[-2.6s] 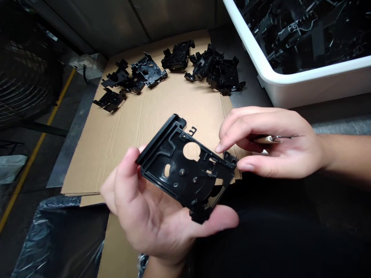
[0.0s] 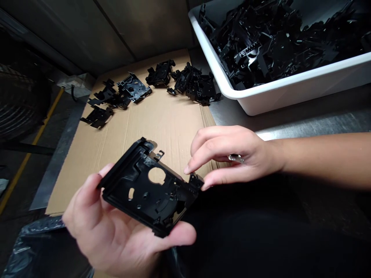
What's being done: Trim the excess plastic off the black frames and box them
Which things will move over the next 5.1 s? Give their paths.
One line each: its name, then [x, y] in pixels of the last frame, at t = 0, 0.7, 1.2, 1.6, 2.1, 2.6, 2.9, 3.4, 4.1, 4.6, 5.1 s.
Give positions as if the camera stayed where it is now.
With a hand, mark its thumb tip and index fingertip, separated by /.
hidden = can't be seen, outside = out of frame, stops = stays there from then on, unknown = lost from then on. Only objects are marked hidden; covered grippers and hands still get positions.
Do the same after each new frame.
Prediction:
black plastic frame: [152, 188] [170, 186] [171, 180] [179, 175] [180, 174] [180, 177] [172, 179] [160, 185] [162, 181] [157, 182] [155, 183]
small metal trimming knife: [236, 158] [235, 159] [234, 154] [235, 153] [233, 152] [235, 155] [238, 164] [235, 173] [237, 171] stops
left hand: [185, 235]/[91, 177] [161, 240]/[142, 161] [155, 224]/[153, 160] [148, 204]/[168, 164] [157, 190]/[171, 165] [156, 198]/[171, 165] [188, 221]/[148, 156] [194, 231]/[103, 175] [183, 223]/[116, 166] [184, 219]/[108, 172] [185, 217]/[102, 173]
right hand: [204, 194]/[190, 177] [206, 205]/[192, 178] [205, 200]/[195, 173] [204, 199]/[200, 173] [202, 195]/[201, 171] [204, 199]/[203, 174] [206, 202]/[198, 179] [205, 197]/[194, 181] [205, 200]/[194, 180] [204, 198]/[195, 179] [204, 196]/[193, 178]

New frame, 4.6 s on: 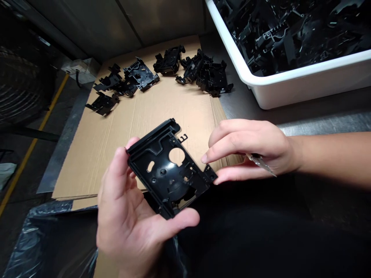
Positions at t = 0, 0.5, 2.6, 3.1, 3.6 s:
black plastic frame: [170, 169] [164, 172] [120, 230] hidden hidden
small metal trimming knife: [259, 161] [259, 164] [232, 163] [226, 168] [222, 169]
left hand: [197, 210]/[119, 153] [199, 207]/[113, 154] [123, 223]/[116, 223] unknown
right hand: [219, 189]/[209, 169] [219, 187]/[207, 167] [214, 164]/[199, 163] [206, 164]/[197, 165] [202, 176]/[200, 169]

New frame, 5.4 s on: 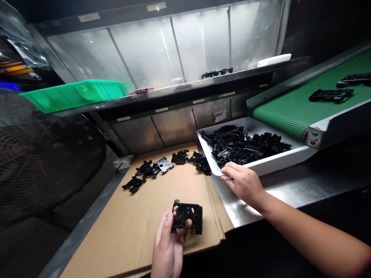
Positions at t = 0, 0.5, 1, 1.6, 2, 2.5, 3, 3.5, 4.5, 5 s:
black plastic frame: [187, 217] [187, 217] [198, 252] [183, 255] outside outside outside outside outside outside
small metal trimming knife: [226, 178] [221, 189] [228, 231] [218, 244] [227, 242] [220, 263] outside outside [232, 266] [251, 274]
left hand: [174, 212]/[172, 210] [171, 214]/[172, 211] [176, 233]/[182, 232] [194, 275]/[171, 236] outside/[188, 250] outside/[166, 250] outside/[169, 260] outside/[172, 259] outside/[172, 262] outside/[171, 262]
right hand: [224, 174]/[222, 175] [214, 182]/[211, 181] [208, 258]/[196, 223] [199, 274]/[194, 225] [210, 269]/[202, 241] [221, 235]/[207, 240] outside outside outside/[212, 261] outside

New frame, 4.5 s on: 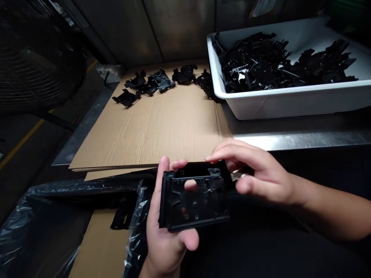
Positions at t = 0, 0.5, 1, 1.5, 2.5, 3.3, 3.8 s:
black plastic frame: [194, 198] [194, 191] [205, 212] [197, 197] [210, 177] [197, 181] [202, 184]
small metal trimming knife: [237, 175] [253, 184] [248, 174] [261, 192] [267, 171] [261, 176] [266, 177]
left hand: [190, 244]/[162, 163] [217, 231]/[162, 163] [222, 274]/[174, 176] [219, 247]/[164, 165] [173, 191]/[206, 168] [208, 215]/[159, 161] [226, 224]/[179, 176]
right hand: [229, 200]/[210, 169] [225, 221]/[221, 196] [226, 212]/[207, 171] [231, 228]/[219, 188] [232, 196]/[231, 179] [230, 204]/[223, 182] [232, 200]/[225, 181]

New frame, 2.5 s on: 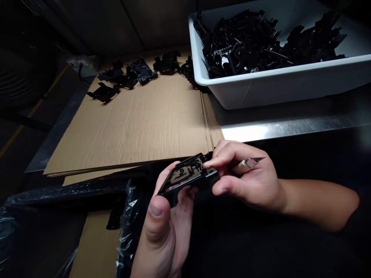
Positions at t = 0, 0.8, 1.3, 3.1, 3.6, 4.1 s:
black plastic frame: [187, 175] [174, 180] [177, 183] [162, 172] [145, 147] [133, 152]
small metal trimming knife: [247, 164] [242, 170] [246, 171] [237, 158] [226, 139] [210, 141]
left hand: [139, 195]/[187, 164] [187, 216]/[130, 161] [206, 224]/[145, 178] [190, 213]/[114, 161] [179, 183]/[101, 133] [172, 195]/[74, 144]
right hand: [208, 195]/[211, 176] [210, 202]/[201, 179] [213, 197]/[204, 178] [200, 189]/[198, 168] [188, 163]/[184, 145] [175, 168]/[174, 151]

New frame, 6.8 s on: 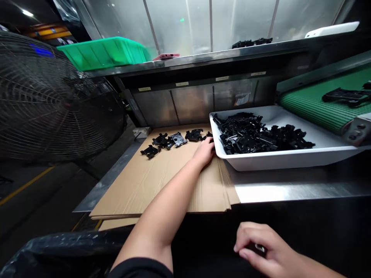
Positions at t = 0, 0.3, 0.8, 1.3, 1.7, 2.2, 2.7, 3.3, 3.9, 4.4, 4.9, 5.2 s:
black plastic frame: [201, 149] [195, 151] [162, 160] [219, 249] [225, 211] [220, 213] [224, 227] [223, 228] [230, 227] [230, 222] [228, 235] [239, 241]
black plastic frame: hidden [199, 152] [169, 159] [167, 162] stops
small metal trimming knife: [260, 248] [253, 252] [240, 252] [237, 215] [250, 209] [241, 222] [230, 238] [227, 238] [249, 228] [265, 219] [268, 221] [257, 215]
left hand: [220, 147]/[219, 141] [196, 150]/[194, 145] [156, 149]/[159, 152] [223, 210]/[221, 205] [230, 236]/[194, 189] [209, 225]/[189, 195] [233, 251]/[192, 203] [234, 251]/[193, 203] [232, 261]/[194, 200] [214, 235]/[205, 202] outside/[198, 208] outside/[202, 214]
right hand: [243, 254]/[239, 257] [237, 260]/[233, 261] [225, 263]/[220, 265] [222, 232]/[212, 210] [232, 196]/[224, 185] [245, 209]/[223, 201] [236, 241]/[238, 236] [233, 241]/[237, 239] [242, 230]/[233, 215] [246, 253]/[239, 224] [254, 262]/[243, 227] [248, 254]/[227, 211]

